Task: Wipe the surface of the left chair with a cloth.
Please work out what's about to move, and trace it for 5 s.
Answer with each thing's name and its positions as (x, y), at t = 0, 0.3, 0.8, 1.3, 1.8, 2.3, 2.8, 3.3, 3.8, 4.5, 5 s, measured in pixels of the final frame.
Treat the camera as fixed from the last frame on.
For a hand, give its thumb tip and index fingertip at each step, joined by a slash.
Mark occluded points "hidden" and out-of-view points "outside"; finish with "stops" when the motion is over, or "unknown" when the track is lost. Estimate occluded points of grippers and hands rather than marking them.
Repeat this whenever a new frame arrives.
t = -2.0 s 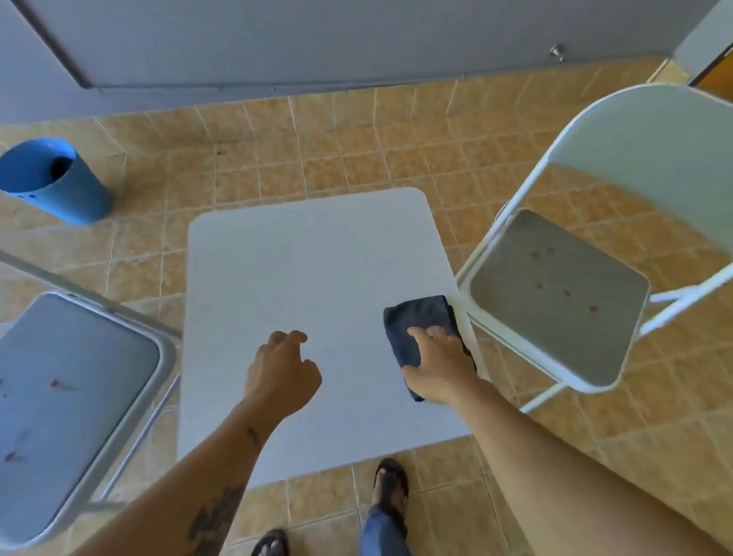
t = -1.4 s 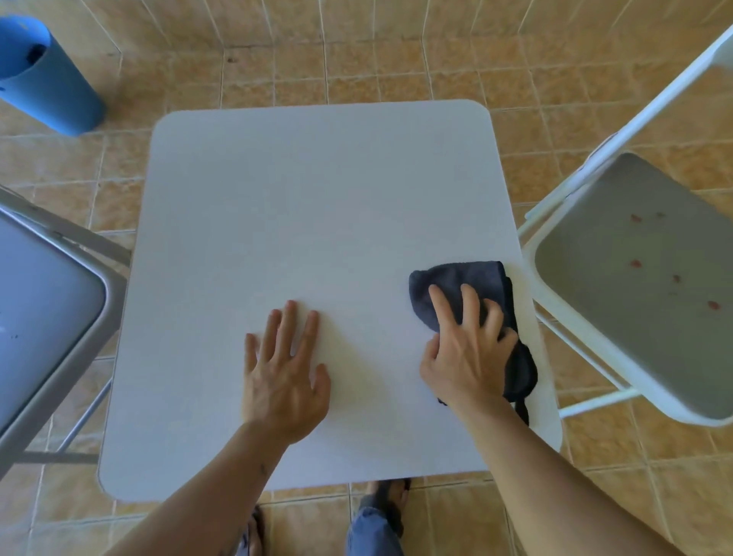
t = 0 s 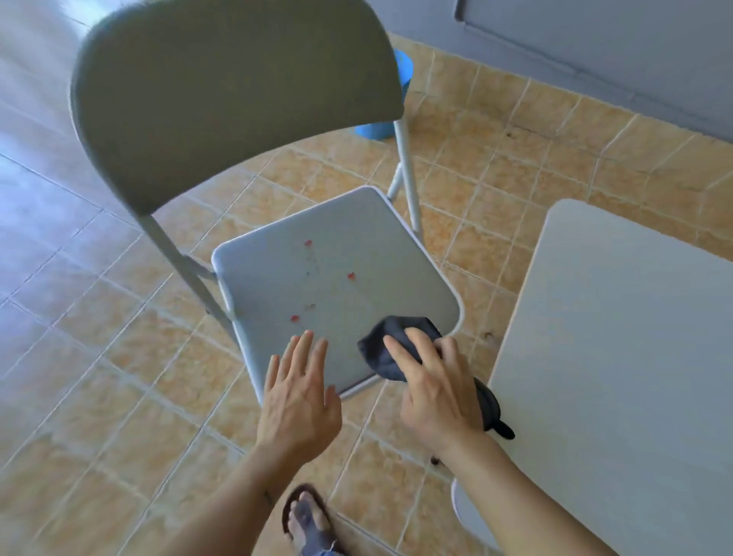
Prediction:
dark gray cloth: (410, 350) (299, 334) (367, 297) (304, 293) (325, 300) (356, 250) (327, 220) (257, 267) (270, 237) (333, 223) (336, 235)
left hand: (332, 387)/(320, 339) (252, 362)/(229, 323) (257, 355)/(231, 327) (253, 356)/(228, 328) (266, 347)/(244, 318) (269, 326)/(243, 304) (270, 322)/(243, 299) (271, 325)/(243, 302) (272, 327)/(242, 302) (268, 330)/(239, 306) (271, 323)/(244, 302)
right hand: (414, 386)/(394, 345) (301, 371)/(282, 338) (365, 329)/(351, 296) (310, 315)/(286, 291) (326, 328)/(302, 303) (352, 276)/(336, 250) (328, 241)/(312, 216) (260, 291)/(231, 270) (266, 263)/(245, 243) (327, 245)/(315, 216) (340, 257)/(321, 232)

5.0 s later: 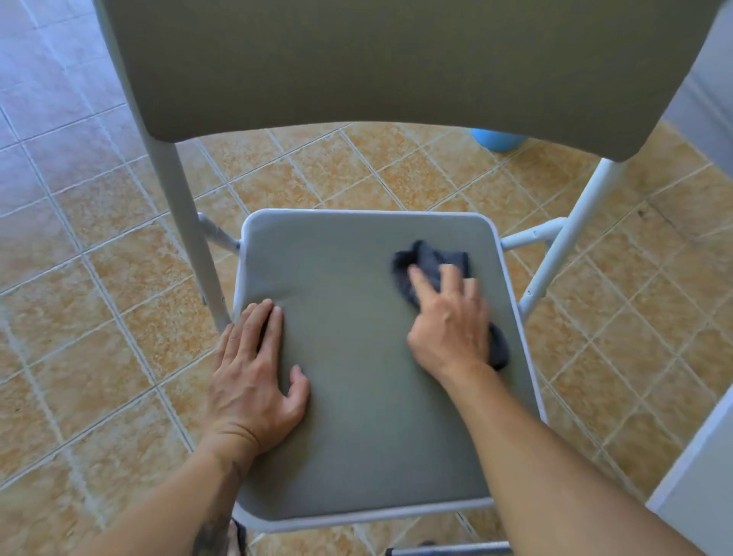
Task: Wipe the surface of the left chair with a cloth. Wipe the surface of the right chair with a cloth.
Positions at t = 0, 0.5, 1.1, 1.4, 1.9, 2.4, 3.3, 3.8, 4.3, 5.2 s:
dark gray cloth: (440, 282) (343, 283) (411, 294) (393, 328) (319, 398) (322, 386) (434, 392) (439, 391) (471, 397) outside
left hand: (298, 368)/(275, 312) (297, 365)/(274, 308) (300, 364)/(276, 307) (290, 370)/(281, 319) (251, 430)/(251, 338) (241, 436)/(239, 340) (345, 412)/(326, 346) (354, 413)/(334, 353) (351, 409)/(331, 352) outside
right hand: (429, 315)/(419, 266) (335, 314)/(309, 269) (390, 329)/(377, 278) (395, 363)/(369, 313) (297, 449)/(282, 383) (288, 426)/(289, 360) (427, 430)/(407, 370) (415, 435)/(403, 371) (443, 439)/(439, 370) outside

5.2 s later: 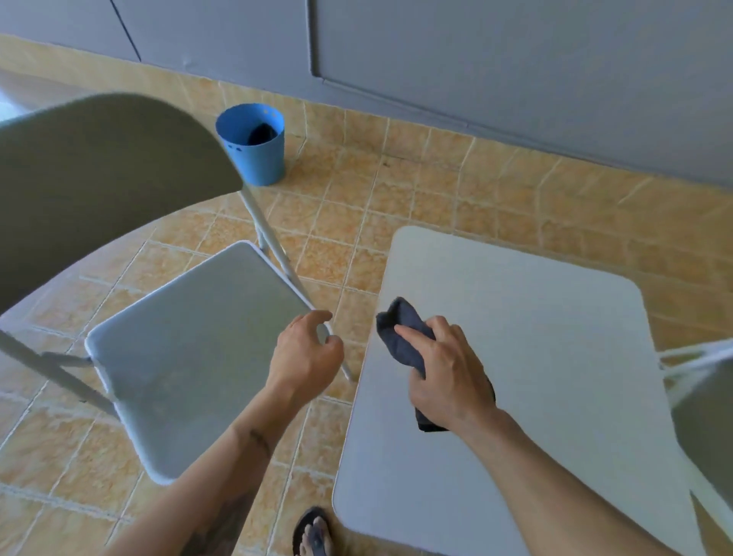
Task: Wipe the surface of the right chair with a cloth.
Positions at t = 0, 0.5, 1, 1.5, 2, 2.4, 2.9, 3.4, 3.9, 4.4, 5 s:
dark gray cloth: (412, 344) (705, 428) outside outside outside outside outside outside outside outside outside
left hand: (330, 338)/(332, 311) (608, 372)/(623, 359) outside outside outside outside/(727, 421) outside outside/(731, 425) outside/(730, 401) outside/(718, 394) outside/(715, 393)
right hand: (418, 368)/(401, 324) (701, 461)/(691, 405) outside outside outside outside outside outside outside outside outside

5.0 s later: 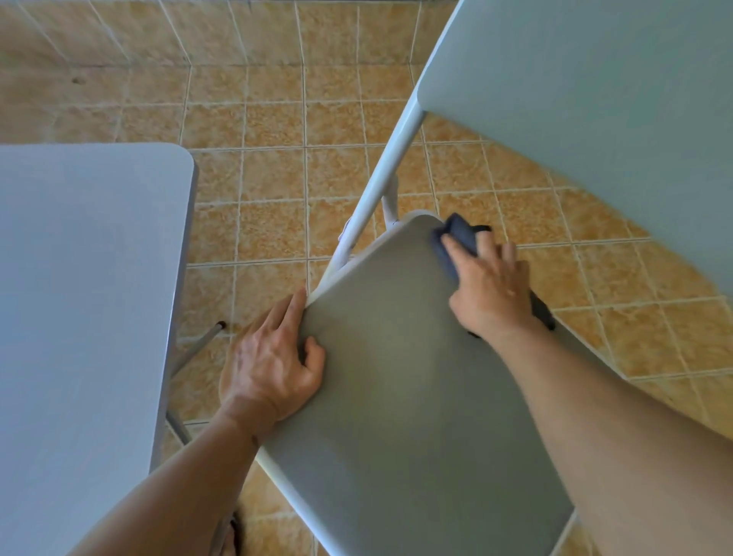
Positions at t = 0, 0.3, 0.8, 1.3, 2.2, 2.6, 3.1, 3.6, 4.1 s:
dark gray cloth: (472, 254) (405, 263) (424, 275) (573, 358) (612, 381) (397, 321) (311, 341) (372, 334) (556, 421)
left hand: (313, 339)/(300, 288) (311, 333)/(298, 284) (315, 340)/(302, 292) (313, 333)/(301, 286) (346, 370)/(333, 311) (322, 371)/(307, 308) (275, 376)/(265, 324) (277, 381)/(262, 323) (371, 427)/(356, 354)
right hand: (464, 284)/(452, 231) (389, 311)/(374, 254) (402, 320)/(394, 263) (545, 410)/(550, 342) (580, 408)/(607, 350) (361, 370)/(361, 308) (329, 396)/(292, 337) (370, 384)/(350, 321) (538, 466)/(542, 398)

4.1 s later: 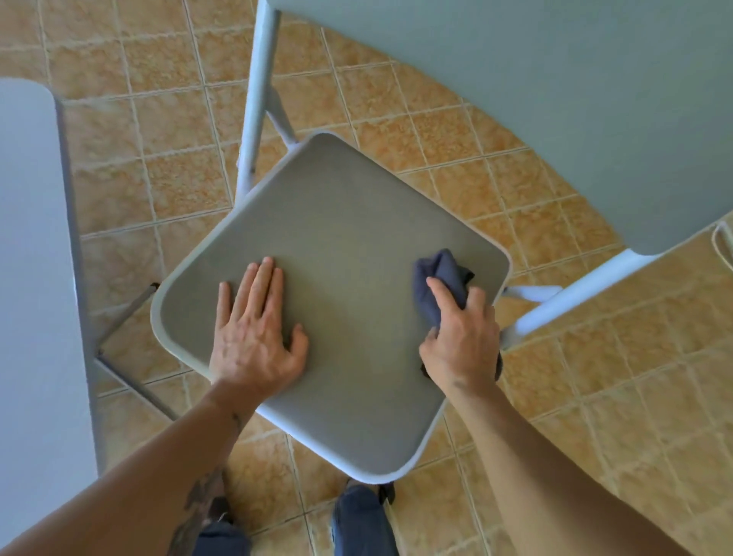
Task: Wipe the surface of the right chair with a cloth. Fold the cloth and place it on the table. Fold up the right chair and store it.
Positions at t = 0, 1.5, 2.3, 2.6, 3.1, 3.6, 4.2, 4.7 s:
dark gray cloth: (447, 292) outside outside outside outside outside stops
left hand: (298, 328)/(276, 271) outside outside outside outside outside unknown
right hand: (438, 331)/(436, 279) outside outside outside outside outside unknown

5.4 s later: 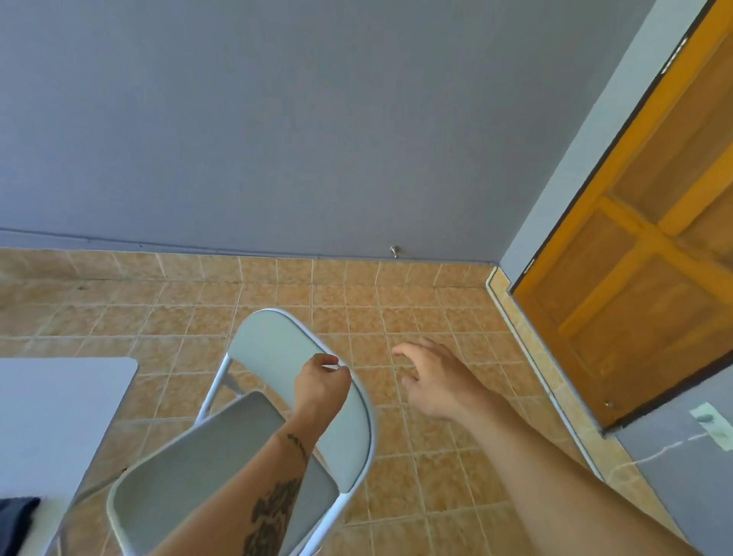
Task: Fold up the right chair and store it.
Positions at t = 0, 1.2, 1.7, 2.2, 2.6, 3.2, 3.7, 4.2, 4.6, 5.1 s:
white-framed folding chair: (246, 441) (258, 453) (237, 474) (200, 511) (179, 497) (176, 490) (174, 478) (177, 471) (177, 470) (209, 452)
left hand: (338, 368)/(337, 359) (364, 374)/(309, 359) (333, 464)/(293, 415) (287, 532)/(255, 470) (253, 511)/(226, 499) (233, 534)/(203, 496) (227, 528)/(217, 502) (231, 515)/(216, 488) (227, 518)/(213, 490) (203, 481)/(192, 467)
right hand: (403, 373)/(392, 343) (359, 348)/(332, 338) (325, 391)/(294, 390) (287, 441)/(258, 429) (255, 428)/(230, 415) (242, 436)/(218, 424) (242, 427)/(218, 413) (243, 415)/(221, 402) (240, 416)/(218, 404) (230, 403)/(204, 391)

